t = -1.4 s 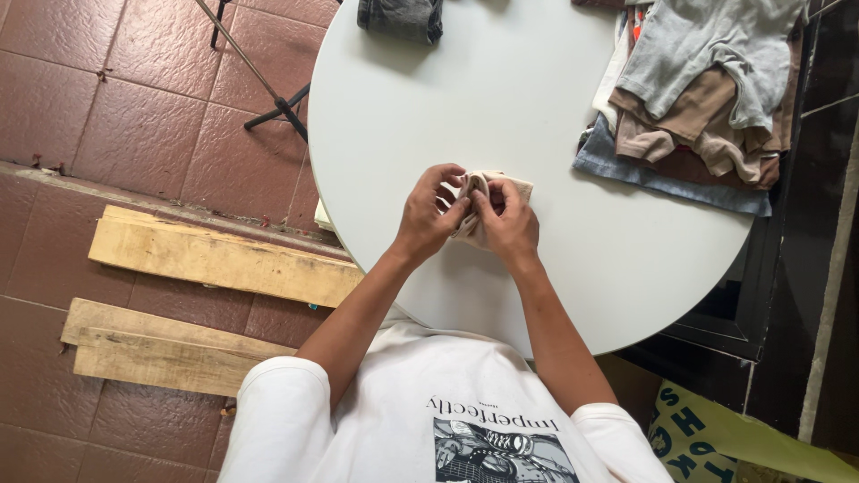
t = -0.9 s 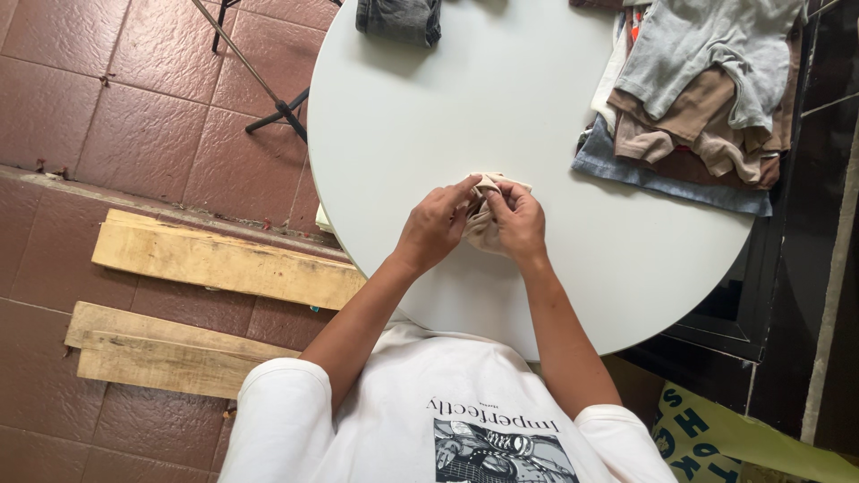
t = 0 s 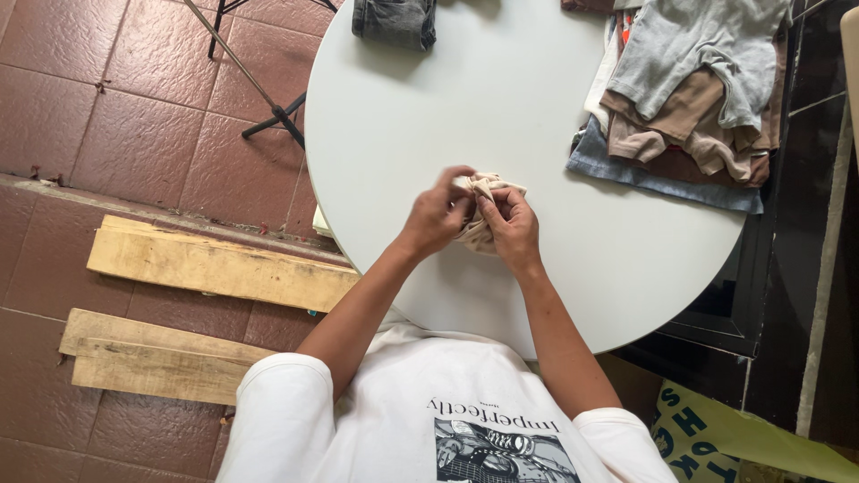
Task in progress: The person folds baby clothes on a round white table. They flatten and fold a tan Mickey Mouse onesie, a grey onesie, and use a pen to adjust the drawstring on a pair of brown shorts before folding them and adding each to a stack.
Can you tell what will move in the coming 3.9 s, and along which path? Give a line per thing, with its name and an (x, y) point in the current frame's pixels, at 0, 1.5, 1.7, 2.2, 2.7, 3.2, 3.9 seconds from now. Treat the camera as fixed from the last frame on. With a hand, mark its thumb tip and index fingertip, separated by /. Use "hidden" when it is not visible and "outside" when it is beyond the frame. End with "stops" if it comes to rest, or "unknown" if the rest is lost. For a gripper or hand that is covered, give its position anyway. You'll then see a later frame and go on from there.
cream folded baby garment: (483, 211) (499, 197) (492, 187) (489, 176) (479, 184) (489, 137) (493, 16)
left hand: (462, 201)/(469, 174) (478, 212)/(479, 164) (475, 204)/(478, 176) (467, 190)/(466, 168) (445, 233)/(465, 214) (499, 191)/(501, 151) (508, 68)/(518, 21)
right hand: (484, 200)/(483, 198) (522, 207)/(540, 179) (522, 197)/(527, 184) (525, 188)/(524, 167) (528, 225)/(509, 224) (515, 218)/(519, 191) (520, 213)/(526, 187)

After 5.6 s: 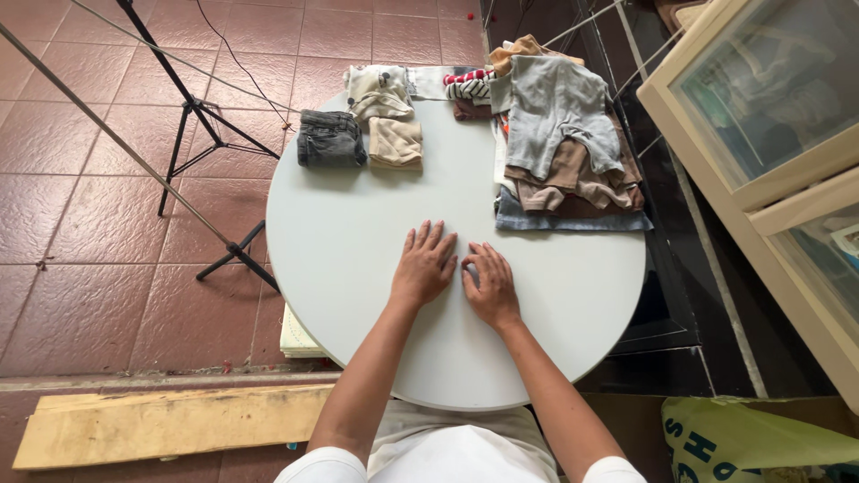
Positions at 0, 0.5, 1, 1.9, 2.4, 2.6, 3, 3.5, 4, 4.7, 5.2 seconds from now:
grey baby onesie: (557, 110) (557, 110) (561, 111) (527, 285) (535, 357) (551, 359) (491, 310) (442, 279) (467, 302) (460, 307) (460, 307)
left hand: (454, 258)/(452, 233) (450, 257)/(449, 232) (448, 261)/(446, 238) (467, 292)/(486, 273) (498, 319)/(524, 300) (501, 295)/(504, 289) (498, 197)/(493, 205) (443, 307)/(442, 273) (447, 312)/(479, 296) (332, 309)/(342, 299) (328, 313)/(336, 303)
right hand: (466, 273)/(467, 262) (464, 263)/(464, 255) (535, 173)/(552, 165) (509, 339)/(490, 324) (555, 334)/(557, 317) (613, 309)/(603, 308) (580, 250)/(569, 246) (467, 307)/(461, 283) (510, 333)/(509, 321) (598, 334)/(585, 323) (594, 334)/(578, 325)

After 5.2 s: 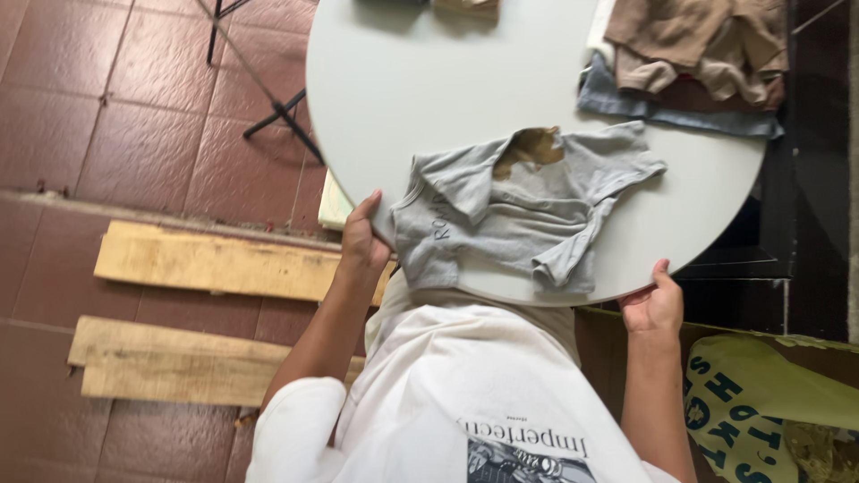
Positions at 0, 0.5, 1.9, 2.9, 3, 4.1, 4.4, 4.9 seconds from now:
left hand: (377, 192)/(386, 185) (380, 193)/(357, 185) (509, 206)/(504, 163) (470, 212)/(474, 192) (464, 210)/(462, 182) (395, 164)/(387, 147) (410, 174)/(417, 167) (471, 189)/(471, 173)
right hand: (665, 261)/(646, 249) (660, 259)/(667, 253) (523, 229)/(546, 181) (525, 227)/(543, 183) (530, 231)/(548, 188) (600, 266)/(593, 252) (694, 256)/(690, 240) (601, 253)/(587, 244)

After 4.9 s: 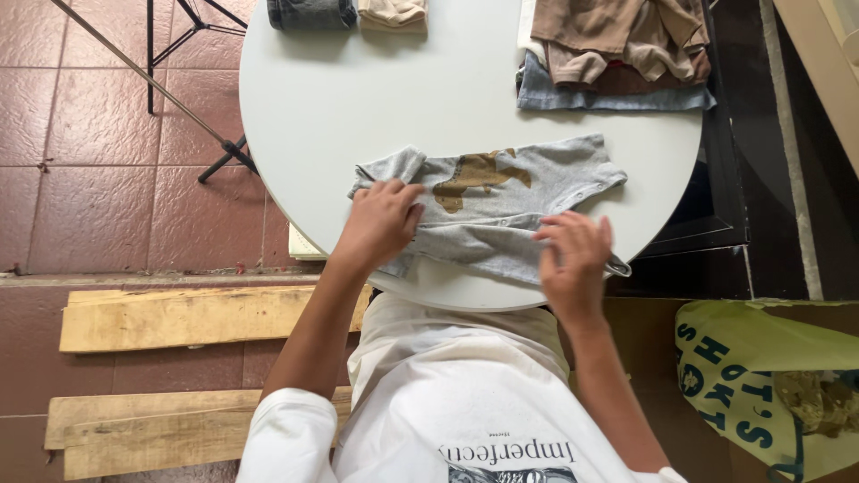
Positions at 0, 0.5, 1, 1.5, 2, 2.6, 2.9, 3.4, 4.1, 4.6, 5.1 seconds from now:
grey baby onesie: (481, 215) (480, 217) (479, 214) (478, 213) (478, 215) (480, 201) (478, 202) (479, 203) (479, 205) (467, 175) (474, 174)
left hand: (419, 204)/(418, 187) (407, 201)/(414, 183) (385, 196)/(370, 168) (398, 214)/(393, 205) (422, 212)/(431, 187) (395, 242)/(357, 198) (385, 234)/(379, 210) (387, 244)/(364, 192) (376, 231)/(348, 167) (357, 155)/(340, 100) (376, 146)/(380, 108)
right hand: (555, 247)/(539, 240) (544, 251)/(536, 235) (526, 259)/(524, 230) (533, 269)/(533, 265) (555, 254)/(549, 248) (639, 248)/(625, 230) (596, 257)/(605, 245) (585, 277)/(596, 243) (554, 268)/(571, 250) (574, 178)/(576, 177) (570, 169)/(575, 156)

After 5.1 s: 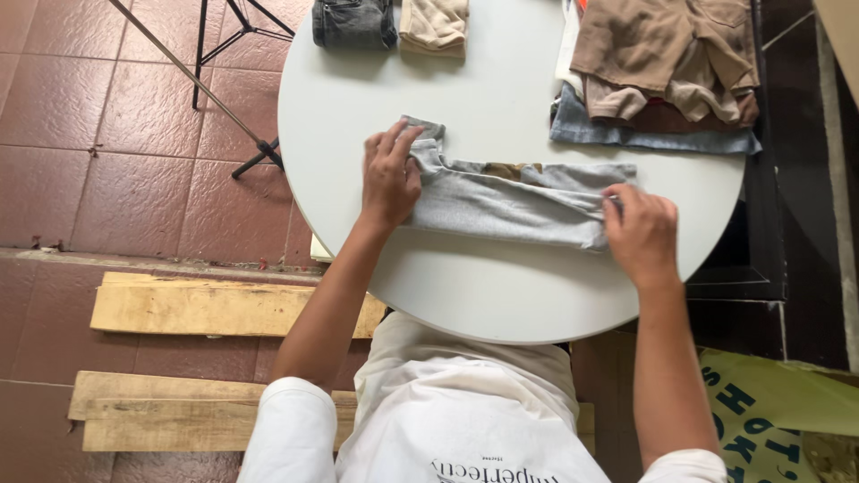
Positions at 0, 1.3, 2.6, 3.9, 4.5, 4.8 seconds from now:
grey baby onesie: (503, 203) (472, 232) (485, 230) (473, 250) (465, 235) (458, 224)
left hand: (408, 167)/(415, 130) (373, 205)/(364, 189) (449, 233)/(441, 188) (417, 227)/(397, 184) (406, 210)/(389, 176) (372, 173)/(388, 140)
right hand: (601, 206)/(608, 193) (576, 209)/(577, 207) (528, 247)/(536, 222) (596, 241)/(584, 242) (575, 226)/(575, 210) (493, 219)/(492, 195)

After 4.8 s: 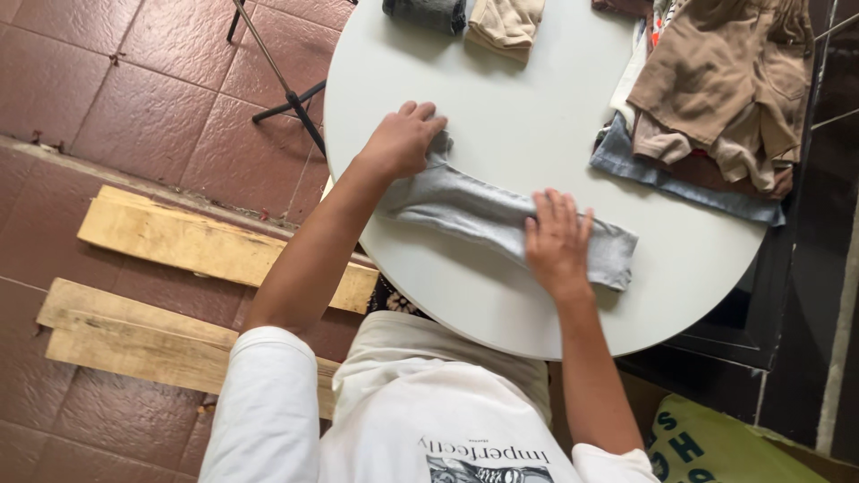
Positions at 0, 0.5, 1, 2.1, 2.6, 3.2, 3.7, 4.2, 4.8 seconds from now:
grey baby onesie: (494, 217) (508, 140) (473, 160) (476, 172) (465, 164) (462, 166) (475, 179) (496, 180) (513, 184)
left hand: (419, 145)/(443, 115) (382, 94)/(381, 88) (375, 194)/(376, 169) (413, 190)/(413, 147) (534, 230)/(561, 206) (547, 198)/(537, 186) (548, 209)/(539, 204) (543, 244)/(565, 218) (416, 216)/(415, 187)
right hand: (530, 221)/(536, 196) (634, 191)/(640, 194) (564, 191)/(553, 180) (581, 189)/(597, 171) (576, 201)/(574, 196) (583, 160)/(592, 158) (608, 211)/(617, 205) (611, 208)/(613, 191) (607, 211)/(658, 178)

